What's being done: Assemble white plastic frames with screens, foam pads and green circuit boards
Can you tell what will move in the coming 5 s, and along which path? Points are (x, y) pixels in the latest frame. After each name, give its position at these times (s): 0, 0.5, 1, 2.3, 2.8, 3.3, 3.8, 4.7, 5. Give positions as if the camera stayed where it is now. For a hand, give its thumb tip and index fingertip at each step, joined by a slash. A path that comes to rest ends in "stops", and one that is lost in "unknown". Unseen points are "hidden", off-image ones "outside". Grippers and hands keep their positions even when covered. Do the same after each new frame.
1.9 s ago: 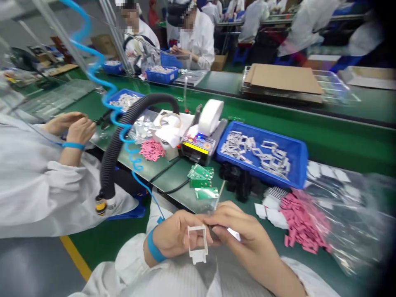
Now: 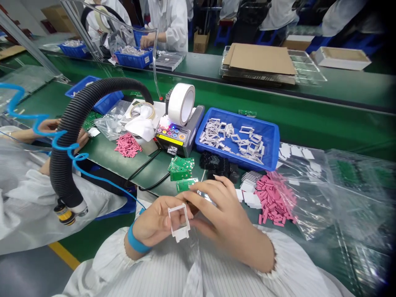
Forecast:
white plastic frame: (179, 221) (165, 227) (186, 255) (176, 205) (181, 218) (180, 208) (187, 193) (198, 197) (199, 202)
small dark screen: (192, 208) (189, 213) (194, 218) (187, 195) (193, 205) (191, 198) (189, 191) (198, 196) (199, 201)
left hand: (171, 221)/(189, 216) (150, 220)/(176, 227) (184, 291)/(203, 245) (170, 200)/(188, 203) (173, 211)/(192, 216) (175, 210)/(190, 199) (195, 202)/(186, 188) (193, 191)/(206, 191) (196, 198)/(207, 195)
right hand: (189, 214)/(185, 197) (197, 237)/(192, 201) (200, 204)/(199, 211) (210, 203)/(210, 212) (193, 210)/(190, 198) (202, 194)/(204, 189) (188, 198)/(198, 191) (241, 200)/(235, 191) (240, 198)/(234, 192)

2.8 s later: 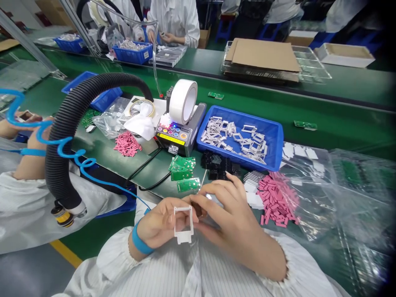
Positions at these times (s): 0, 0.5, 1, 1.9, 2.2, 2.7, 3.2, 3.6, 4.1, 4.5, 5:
white plastic frame: (183, 223) (182, 212) (189, 196) (200, 199) (202, 204) (199, 207) (186, 220) (189, 216) (180, 211) (189, 224) (203, 220)
small dark screen: (196, 209) (193, 201) (191, 194) (200, 198) (202, 203) (199, 207) (186, 218) (189, 215) (179, 209) (189, 223) (203, 218)
white backing plate: hidden hidden hidden (241, 195) (241, 196) (242, 193) (191, 194) (188, 190) (187, 192) (207, 211) (222, 220)
left hand: (175, 216)/(195, 220) (177, 215)/(192, 202) (197, 204)/(188, 190) (195, 193)/(208, 192) (198, 200)/(209, 197) (194, 207)/(206, 197) (180, 228)/(196, 212) (185, 226)/(197, 210) (173, 214)/(190, 201) (177, 219)/(200, 219) (195, 209)/(214, 221)
right hand: (196, 213)/(193, 201) (204, 196)/(206, 191) (190, 201)/(201, 194) (243, 201)/(237, 192) (242, 199)/(236, 193) (238, 190)/(239, 188) (195, 189)/(200, 191) (194, 192)/(186, 191) (206, 206)/(206, 213) (216, 212)/(199, 200) (232, 224)/(212, 207)

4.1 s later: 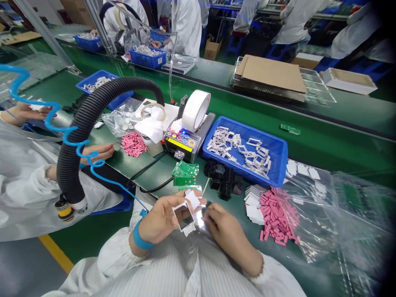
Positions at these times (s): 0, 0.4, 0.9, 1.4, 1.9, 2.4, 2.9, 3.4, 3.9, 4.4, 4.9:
white plastic frame: (184, 218) (194, 233) (207, 229) (205, 239) (213, 232) (214, 235) (209, 233) (205, 227) (201, 223) (199, 224) (192, 233)
small dark screen: (184, 216) (194, 231) (208, 228) hidden hidden hidden hidden hidden hidden hidden hidden
white backing plate: (192, 200) (212, 221) (229, 232) (206, 238) (212, 234) (213, 236) (209, 235) (205, 229) (201, 225) (199, 226) (191, 234)
pink foam strip: hidden hidden hidden hidden hidden hidden hidden (269, 190) (208, 215) (205, 220) (201, 226)
left hand: (179, 220)/(194, 209) (184, 226)/(205, 229) (200, 217)/(218, 232) (205, 222)/(217, 229) (208, 221)/(224, 228) (209, 224)/(225, 230) (204, 221)/(221, 227) (199, 216)/(217, 220) (197, 217)/(212, 217) (196, 218)/(210, 216) (186, 216)/(204, 223)
right hand: (206, 215)/(206, 222) (221, 223)/(204, 209) (239, 237)/(221, 218) (217, 250)/(203, 240) (271, 201)/(267, 201) (277, 205)/(271, 204) (270, 198)/(267, 202) (268, 192)/(265, 197) (217, 211)/(216, 219) (207, 210)/(205, 216) (200, 250)/(186, 218)

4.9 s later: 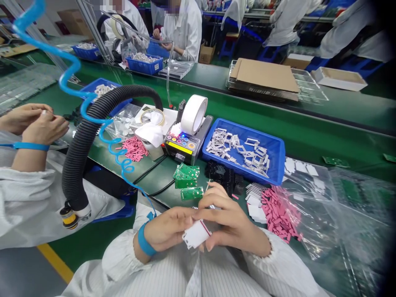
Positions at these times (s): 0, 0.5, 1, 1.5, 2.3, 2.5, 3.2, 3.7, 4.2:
white plastic frame: (196, 234) (181, 195) (100, 210) (120, 205) (176, 201) (176, 198) (173, 195) (160, 193) (173, 204)
small dark screen: hidden hidden (99, 209) (120, 205) (176, 201) (176, 198) (173, 195) (160, 193) hidden
white backing plate: (196, 235) hidden hidden hidden hidden hidden hidden hidden (172, 205)
pink foam strip: (205, 227) hidden hidden hidden hidden hidden hidden hidden (181, 205)
small piece of tape: hidden hidden (178, 157) (174, 168) (183, 194) hidden hidden hidden hidden
left hand: (190, 218)/(208, 224) (177, 208)/(186, 194) (99, 216)/(101, 201) (119, 209)/(119, 197) (172, 202)/(180, 190) (172, 197)/(178, 188) (171, 195)/(175, 185) (158, 191)/(162, 185) (178, 210)/(178, 199)
right hand: (205, 251)/(190, 219) (177, 197)/(181, 191) (179, 154)/(184, 162) (174, 174)/(178, 182) (184, 194)/(185, 201) (187, 199)/(188, 206) (178, 196)/(178, 191) (196, 194)/(195, 189) (200, 191)/(199, 195)

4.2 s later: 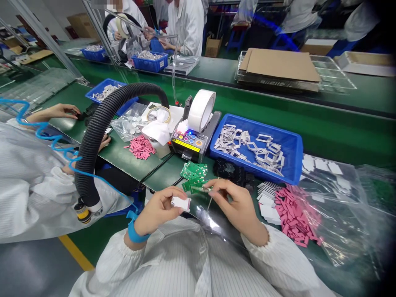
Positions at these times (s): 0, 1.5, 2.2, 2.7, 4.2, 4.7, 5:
white plastic frame: (181, 203) (191, 225) hidden hidden hidden hidden hidden
green circuit board: (199, 189) (201, 225) (226, 187) (341, 129) (368, 156) (368, 156) hidden
white plastic frame: hidden hidden hidden hidden (187, 210) (102, 212) (86, 223)
left hand: (185, 209)/(185, 198) (192, 212)/(206, 215) (229, 196)/(228, 181) (190, 194)/(189, 191) (186, 203)/(190, 199) (99, 211)/(97, 206) (89, 218)/(89, 212)
right hand: (208, 190)/(207, 194) (206, 201)/(200, 206) (226, 202)/(229, 201) (332, 118)/(324, 117) (240, 193)/(243, 194) (134, 209)/(138, 205) (84, 228)/(88, 225)

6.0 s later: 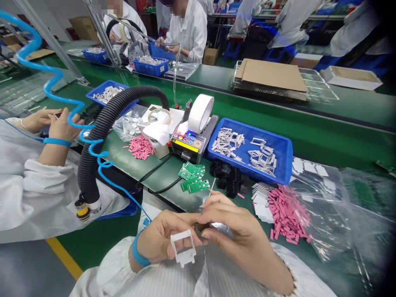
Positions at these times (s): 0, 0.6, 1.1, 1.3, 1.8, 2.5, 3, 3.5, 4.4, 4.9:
white plastic frame: (184, 247) (199, 252) (193, 223) (175, 195) (190, 215) (185, 236) (201, 255) (203, 245) (198, 215) (200, 216)
small dark screen: (202, 229) (210, 224) (203, 208) (183, 188) (192, 212) (207, 220) (213, 226) (212, 218) (210, 206) (212, 209)
left hand: (175, 251)/(200, 249) (196, 265)/(213, 245) (190, 227)/(205, 218) (173, 196)/(184, 192) (186, 214)/(201, 213) (175, 234)/(198, 236) (196, 272)/(218, 248) (201, 260)/(219, 238) (191, 209)/(207, 213) (195, 211)/(208, 213)
right hand: (202, 225)/(195, 225) (221, 212)/(219, 220) (215, 208)/(213, 217) (209, 211)/(209, 221) (195, 210)/(194, 198) (219, 237)/(211, 210) (221, 210)/(222, 218) (221, 205)/(220, 214) (213, 218)/(211, 198) (213, 206)/(208, 200)

